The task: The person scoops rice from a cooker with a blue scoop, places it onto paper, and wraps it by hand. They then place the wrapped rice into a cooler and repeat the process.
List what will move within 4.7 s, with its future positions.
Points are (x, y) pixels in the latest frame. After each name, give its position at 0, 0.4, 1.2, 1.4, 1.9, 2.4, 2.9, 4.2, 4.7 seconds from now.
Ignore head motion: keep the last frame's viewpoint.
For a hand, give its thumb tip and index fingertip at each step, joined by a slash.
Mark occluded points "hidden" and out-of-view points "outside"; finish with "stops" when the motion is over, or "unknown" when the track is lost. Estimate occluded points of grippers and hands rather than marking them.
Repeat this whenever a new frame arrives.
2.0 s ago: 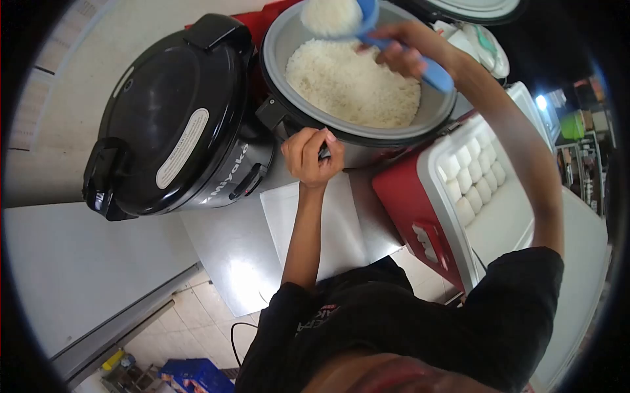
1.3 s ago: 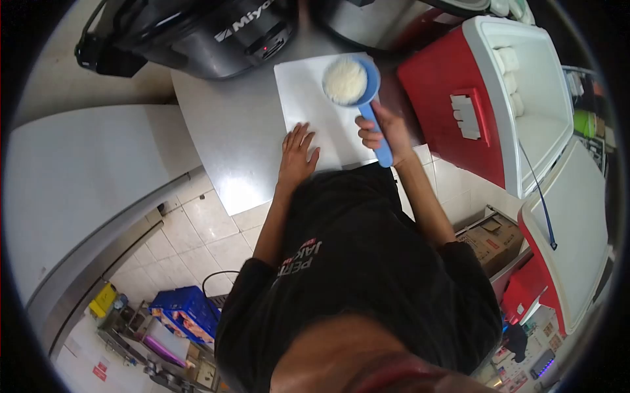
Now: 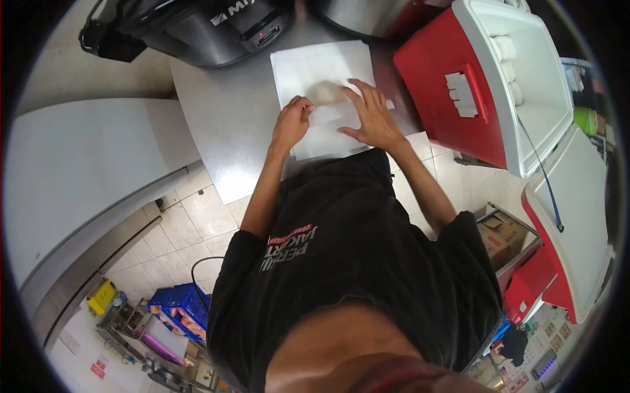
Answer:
white paper wrapper with rice portion: (325, 100) (324, 97) (328, 108) (333, 106) (335, 108) (329, 115) (329, 111) (326, 106) (333, 95)
left hand: (311, 104)/(310, 105) (304, 137)/(314, 114) (299, 113)/(295, 113) (314, 110)/(312, 99) (327, 112)/(331, 93) (302, 126)/(308, 123) (307, 121)/(310, 114) (311, 102)/(309, 96) (323, 91)/(318, 89)
right hand: (350, 110)/(349, 85) (376, 123)/(366, 113) (359, 104)/(365, 98) (349, 85)/(351, 70) (346, 98)/(344, 92) (356, 116)/(352, 115) (351, 118)/(351, 108) (343, 128)/(342, 109) (339, 108)/(339, 97)

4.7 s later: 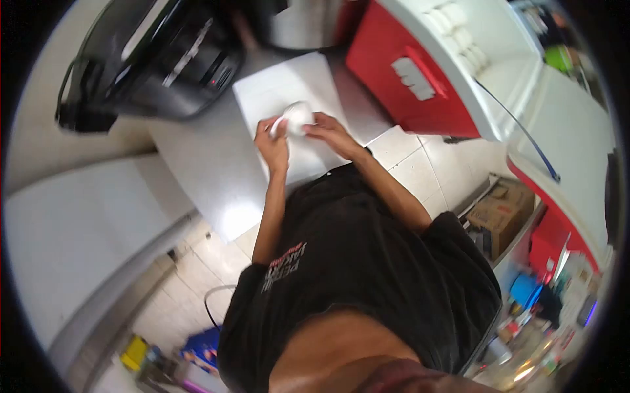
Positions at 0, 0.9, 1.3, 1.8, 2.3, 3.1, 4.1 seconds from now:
white paper wrapper with rice portion: (297, 117) outside (481, 10) (437, 54) stops
left hand: (284, 117)/(279, 116) (299, 128)/(287, 122) (301, 132)/(292, 126) (298, 126)/(291, 123) (298, 115)/(289, 107) outside outside
right hand: (302, 129)/(302, 117) (275, 6)/outside (472, 20)/(459, 5) (432, 61)/(428, 59) (458, 58)/(452, 58) outside outside

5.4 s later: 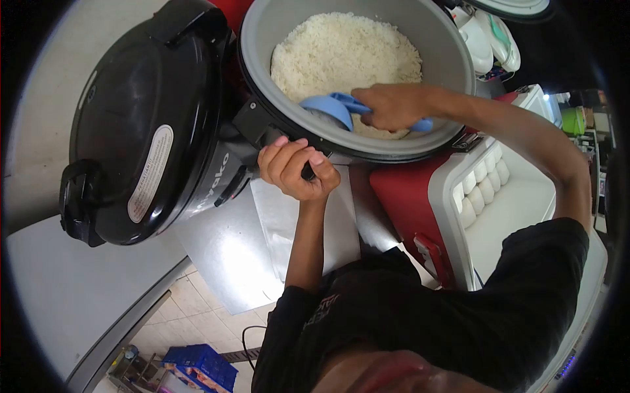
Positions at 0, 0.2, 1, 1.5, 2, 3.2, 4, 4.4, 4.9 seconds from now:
blue plastic rice scoop: (342, 107) (357, 107) (305, 59) (334, 25) (478, 55) (321, 255) hidden hidden hidden
white paper wrapper with rice portion: (287, 224) (287, 224) (287, 224) (287, 224) (287, 224) (287, 224) (309, 230) (307, 236) (310, 228)
left hand: (315, 148)/(309, 147) (313, 148)/(307, 147) (314, 148)/(306, 147) (317, 147)/(308, 142) (319, 231)/(314, 225) (300, 261)/(298, 259) (302, 266)/(294, 254) (286, 277)/(291, 269) (279, 247)/(275, 245)
right hand: (368, 115)/(368, 106) (387, 112)/(385, 104) (312, 72)/(324, 74) (349, 33)/(340, 52) (498, 19)/outside (338, 267)/(347, 255) (341, 257)/(339, 248) (349, 260)/(348, 255) (334, 230)/(339, 226)

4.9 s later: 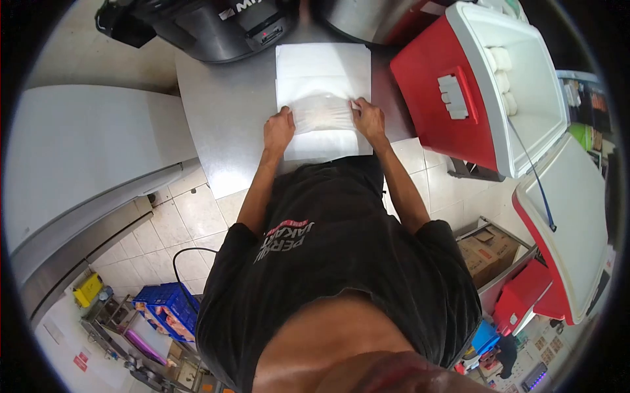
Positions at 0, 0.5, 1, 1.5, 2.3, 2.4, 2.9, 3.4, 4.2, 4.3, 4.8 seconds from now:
white paper wrapper with rice portion: (323, 110) (325, 108) (324, 115) (321, 118) (321, 111) (321, 109) (320, 111) (319, 112) (337, 97) (334, 101) (349, 72)
left hand: (291, 108)/(286, 110) (326, 128)/(332, 111) (295, 111)/(305, 106) (293, 126)/(300, 122) (295, 117)/(301, 112) (299, 113)/(298, 104) (300, 111)/(300, 106) (304, 114)/(305, 108) (323, 105)/(323, 100) (321, 109)/(322, 104) (337, 109)/(324, 96)
right hand: (352, 101)/(356, 101) (331, 86)/(331, 73) (345, 112)/(341, 110) (348, 123)/(341, 118) (344, 114)/(343, 107) (341, 111)/(344, 95) (340, 113)/(340, 106) (337, 131)/(336, 113) (329, 107)/(335, 96) (329, 111)/(333, 102) (347, 88)/(357, 65)

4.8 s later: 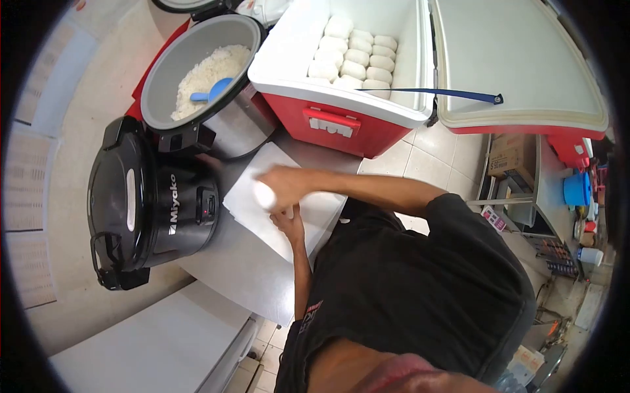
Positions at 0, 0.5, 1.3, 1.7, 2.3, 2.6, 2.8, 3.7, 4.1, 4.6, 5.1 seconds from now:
blue plastic rice scoop: (217, 90) (217, 90) (217, 90) (217, 90) (228, 80) (191, 67) (180, 102) (200, 89) (181, 110) (180, 96) (150, 51)
white paper wrapper with rice portion: (264, 194) (329, 22) (349, 70) (290, 54) hidden hidden hidden hidden hidden hidden hidden
left hand: (297, 203)/(281, 203) (303, 207)/(293, 204) (277, 190)/(273, 188) (195, 122)/(192, 121) (197, 127)/(196, 123) stops
right hand: (271, 207)/(261, 186) (326, 43)/(319, 28) (355, 63)/(359, 59) (205, 59)/(199, 65) (235, 57)/(227, 59) (211, 57)/(211, 53) (198, 91)/(199, 88) (223, 77)/(228, 78) (208, 105)/(212, 103) (207, 86)/(210, 85) (138, 44)/(139, 47)

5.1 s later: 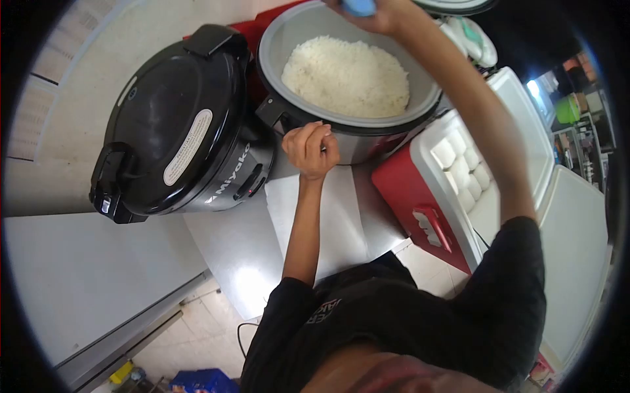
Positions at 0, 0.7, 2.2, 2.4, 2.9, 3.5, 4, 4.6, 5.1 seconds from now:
blue plastic rice scoop: (358, 6) (335, 238) hidden hidden hidden hidden hidden hidden hidden
white paper wrapper with rice portion: (328, 222) (328, 222) (312, 233) (310, 236) (313, 238) (313, 237) (320, 242) (322, 234) (322, 232)
left hand: (324, 129)/(326, 125) (315, 263)/(316, 252) (306, 258)/(310, 256) (306, 254)/(308, 252) (318, 272)/(316, 266) (310, 261)/(309, 257) (287, 252)/(290, 254) (311, 250)/(307, 238) (328, 255)/(326, 237)
right hand: outside (349, 237)/(347, 248) (355, 198)/(356, 177) (336, 263)/(329, 250) (344, 254)/(344, 251) (347, 250)/(347, 244) (349, 234)/(350, 232) (328, 211)/(332, 197) (322, 213)/(324, 205)

